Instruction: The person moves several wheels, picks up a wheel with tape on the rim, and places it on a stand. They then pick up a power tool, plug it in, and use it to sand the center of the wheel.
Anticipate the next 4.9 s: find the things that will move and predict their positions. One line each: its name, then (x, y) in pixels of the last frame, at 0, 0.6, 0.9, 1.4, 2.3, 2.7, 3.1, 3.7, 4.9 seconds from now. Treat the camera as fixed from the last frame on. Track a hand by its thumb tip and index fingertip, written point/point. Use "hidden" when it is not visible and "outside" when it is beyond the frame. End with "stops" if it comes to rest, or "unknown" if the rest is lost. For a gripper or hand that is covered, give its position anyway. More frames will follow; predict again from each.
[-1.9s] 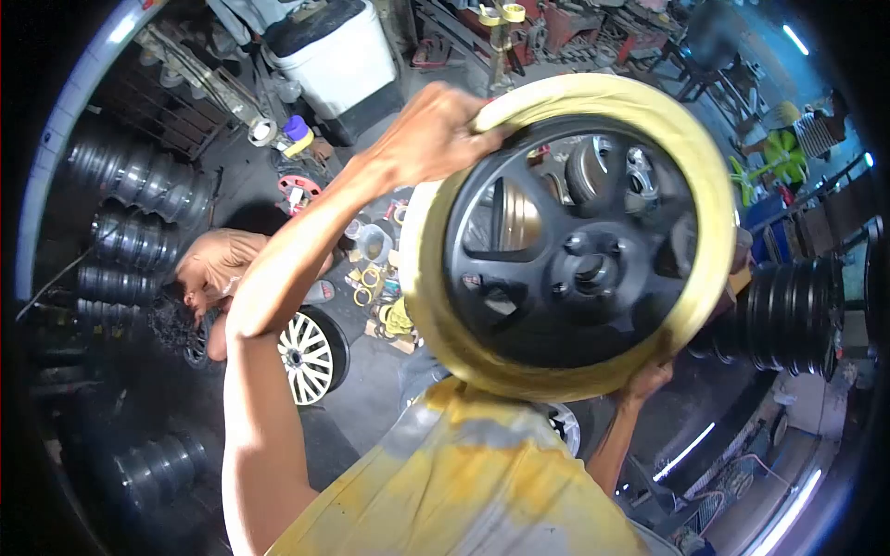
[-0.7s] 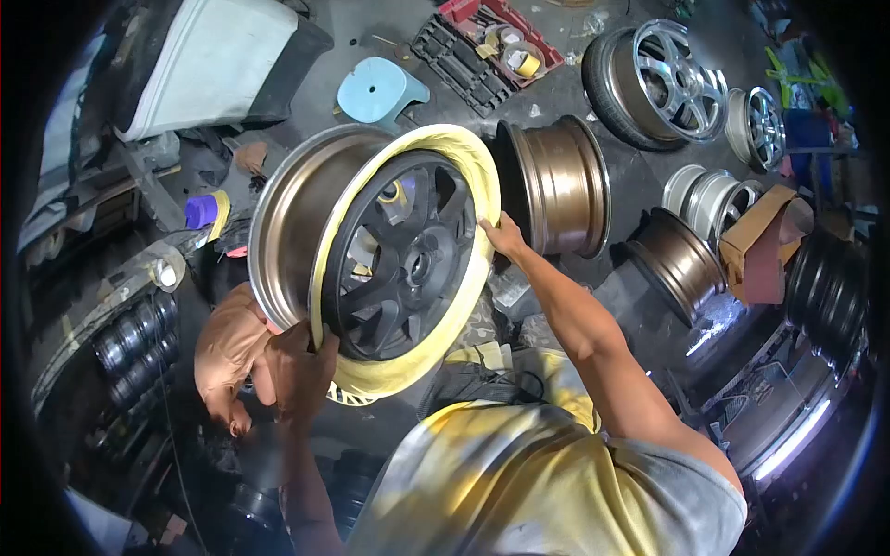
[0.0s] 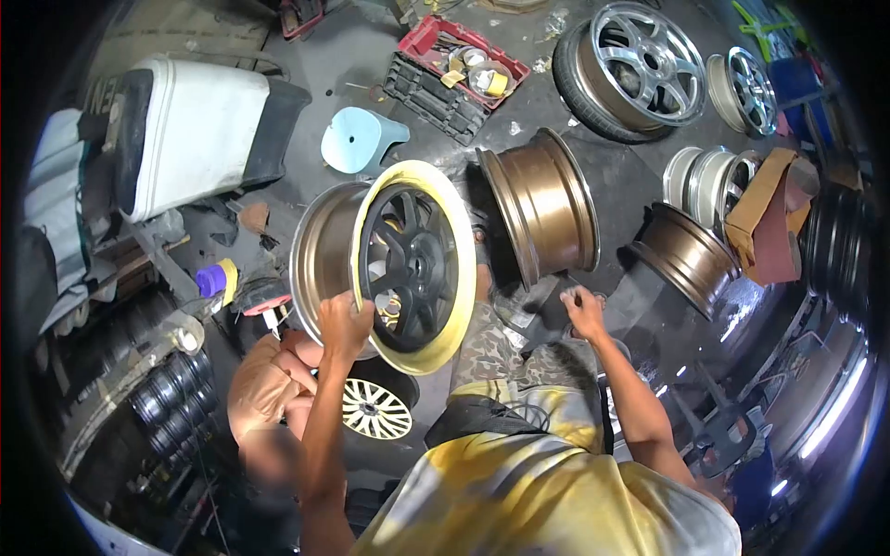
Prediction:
bronze wheel with black spokes and yellow-taped rim: (387, 267) (403, 209) (417, 210) (423, 222) stops
second bronze wheel with yellow-taped rim: (540, 206) (540, 206) (540, 206) (530, 203) (542, 234) (596, 308) (616, 318) (613, 302) hidden
left hand: (365, 298)/(359, 300) (417, 223)/(409, 225) (454, 231)/(445, 230) (497, 249)/(487, 250) (525, 279)/(517, 285) (574, 347)/(574, 352) (608, 378)/(610, 371) (486, 300)/(491, 304) (466, 235)/(483, 231)
right hand: (562, 293)/(569, 297) (564, 352)/(566, 358) (586, 281)/(592, 280) (585, 220)/(590, 210) (597, 259)/(596, 248) (628, 307)/(624, 296) (653, 324)/(651, 315) (660, 317)/(667, 299) (574, 79)/(575, 79)

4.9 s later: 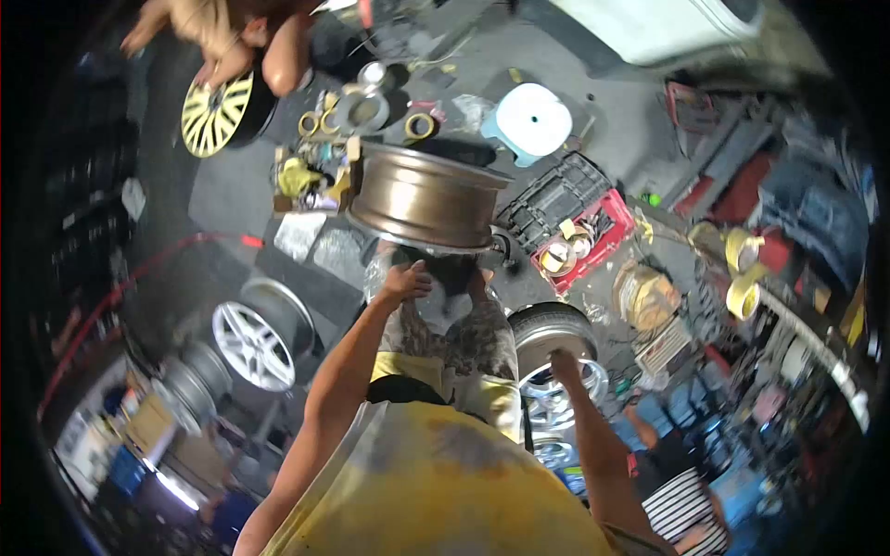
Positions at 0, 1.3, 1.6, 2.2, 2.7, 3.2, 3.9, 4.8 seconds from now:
bronze wheel with black spokes and yellow-taped rim: (427, 199) (370, 246) (361, 248) (366, 213) (376, 212) (391, 208) (395, 221) (422, 230)
left hand: (423, 262)/(424, 269) (371, 286)/(372, 295) (356, 285)/(355, 286) (355, 244)/(353, 254) (348, 233)/(351, 244) (404, 242)/(414, 218) (414, 257)/(422, 246) (442, 298)/(447, 304)
right hand: (548, 354)/(548, 353) (360, 217)/(371, 208) (355, 213)/(367, 203) (356, 173)/(375, 162) (374, 157)/(392, 150) (382, 142)/(402, 140) (470, 169)/(488, 164) (457, 124)/(462, 126)

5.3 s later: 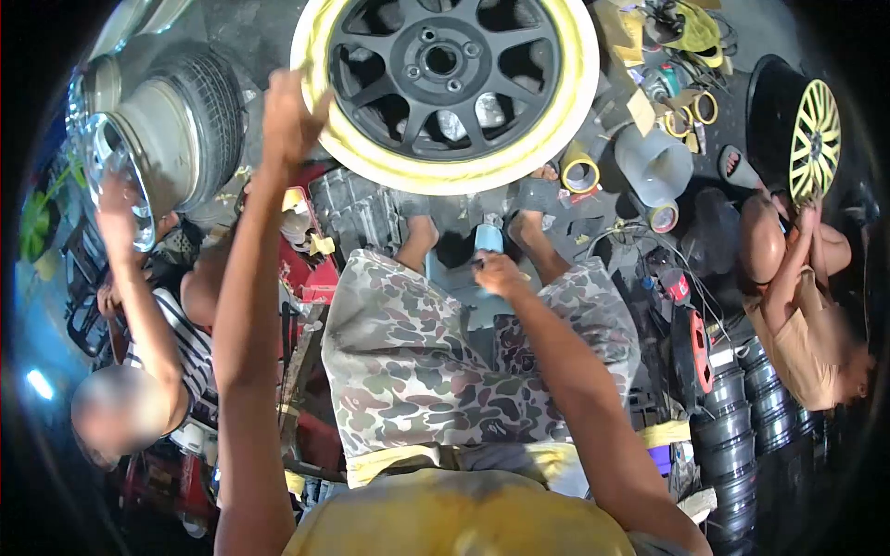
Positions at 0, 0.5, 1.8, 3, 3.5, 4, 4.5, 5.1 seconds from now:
left hand: (324, 91)/(313, 79) (456, 514)/(447, 496) (351, 473)/(353, 459) (460, 322)/(494, 302) (430, 241)/(427, 215) (410, 224)/(403, 201) (467, 217)/(458, 195) (465, 192)/(458, 179)
right hand: (473, 264)/(480, 258) (525, 281)/(530, 275) (523, 244)/(529, 239) (450, 239)/(443, 229) (439, 212)/(430, 202) (634, 251)/(625, 241) (650, 183)/(628, 166) (648, 196)/(639, 180)

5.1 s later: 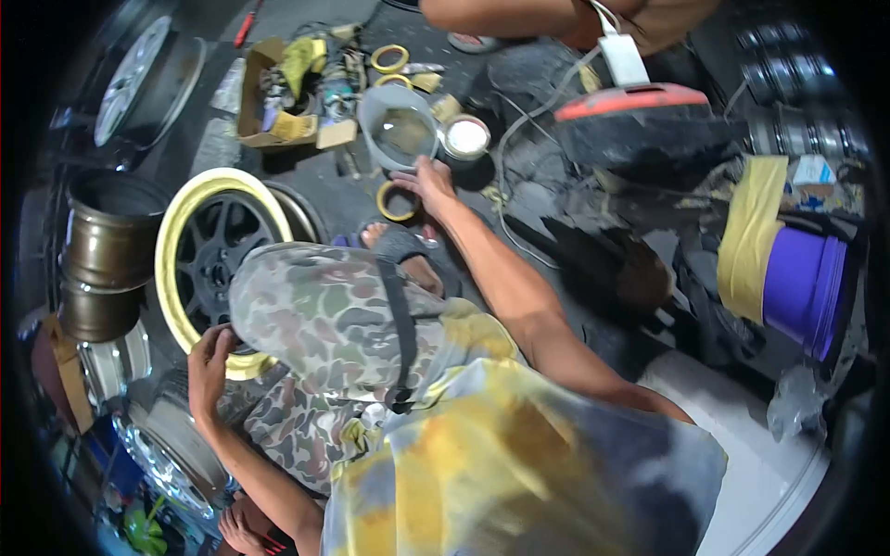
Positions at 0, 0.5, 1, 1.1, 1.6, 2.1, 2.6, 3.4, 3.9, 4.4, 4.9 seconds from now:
translucent plastic jug: (398, 128) (467, 230) (551, 307) (560, 311) (576, 307) (558, 312) stops
white power socket with cord: (623, 60) (623, 60) (623, 60) (623, 60) (623, 60) (623, 59) (602, 18) outside (192, 81) (230, 38) (233, 88)
left hand: (227, 331)/(233, 328) (223, 319)/(228, 313) (222, 325)/(227, 323) (223, 324)/(229, 323) (225, 289)/(230, 291) (620, 50)/(591, 70) (600, 2)/(602, 17) unknown
right hand: (421, 151)/(413, 156) (520, 244)/(510, 251) (588, 303)/(582, 309) (595, 311)/(588, 314) (606, 292)/(608, 292) (526, 256)/(544, 245) (603, 134)/(616, 92) (417, 85)/(419, 77) unknown

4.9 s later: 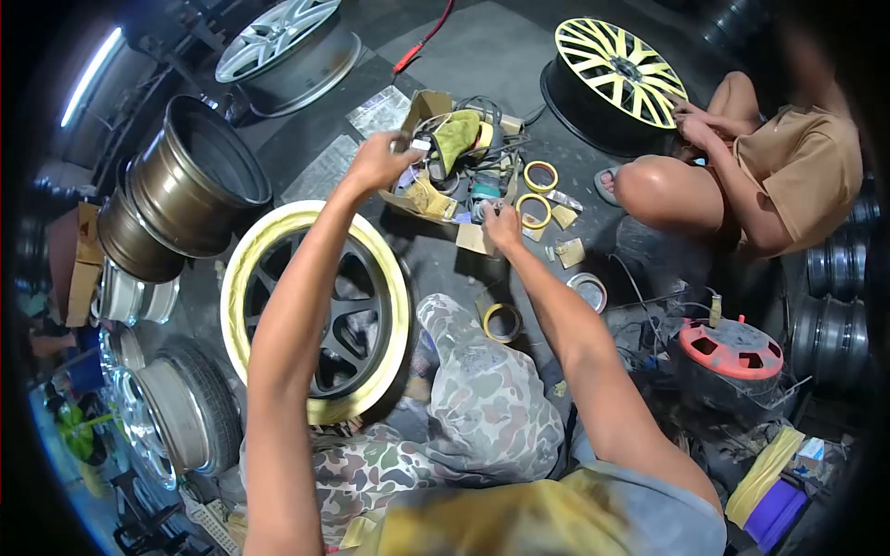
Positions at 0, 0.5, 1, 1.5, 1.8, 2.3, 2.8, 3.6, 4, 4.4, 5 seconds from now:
grey and teal angle grinder: (487, 186) (491, 187) (475, 52) (365, 20) (338, 27) (341, 69) (203, 40) hidden hidden hidden hidden
roll of yellow masking tape: hidden hidden (536, 135) (456, 90) (469, 99) (510, 193) (494, 167) (470, 132) stops
left hand: (420, 150)/(408, 140) (349, 284)/(355, 282) (499, 169)/(426, 101) (450, 2)/outside outside (418, 54)/(370, 48) outside unknown
right hand: (480, 204)/(489, 203) (496, 106)/(508, 124) outside unknown

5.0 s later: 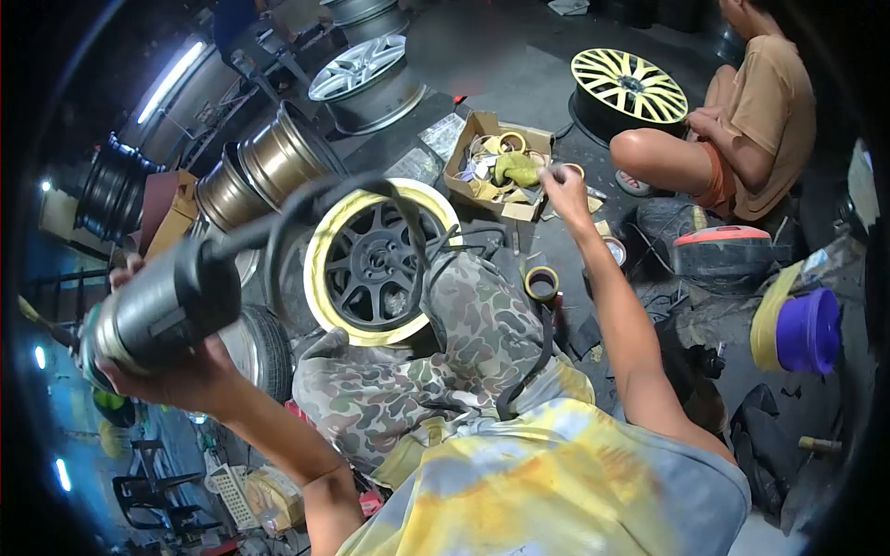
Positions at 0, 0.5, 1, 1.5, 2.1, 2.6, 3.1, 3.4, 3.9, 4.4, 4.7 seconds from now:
grey and teal angle grinder: (156, 309) (249, 436) (319, 403) (352, 364) (280, 402) (300, 443) (233, 430) (218, 414) (185, 398) (98, 397) (99, 416)
left hand: (99, 362)/(117, 275) (220, 460)/(222, 397) (325, 407)/(331, 376) (360, 365)/(355, 342) (243, 407)/(267, 364) (286, 446)/(292, 412) (198, 448)/(209, 404) (182, 442)/(189, 382) (154, 415)/(166, 372) (77, 417)/(78, 400) (100, 412)/(80, 419)
right hand: (540, 167)/(543, 173) (509, 249)/(520, 246) (529, 252)/(534, 249) (286, 350)/(266, 346) (364, 310)/(355, 302) (407, 255)/(441, 244) (405, 356)/(423, 342) (329, 397)/(319, 357) (617, 74)/(578, 75) outside outside

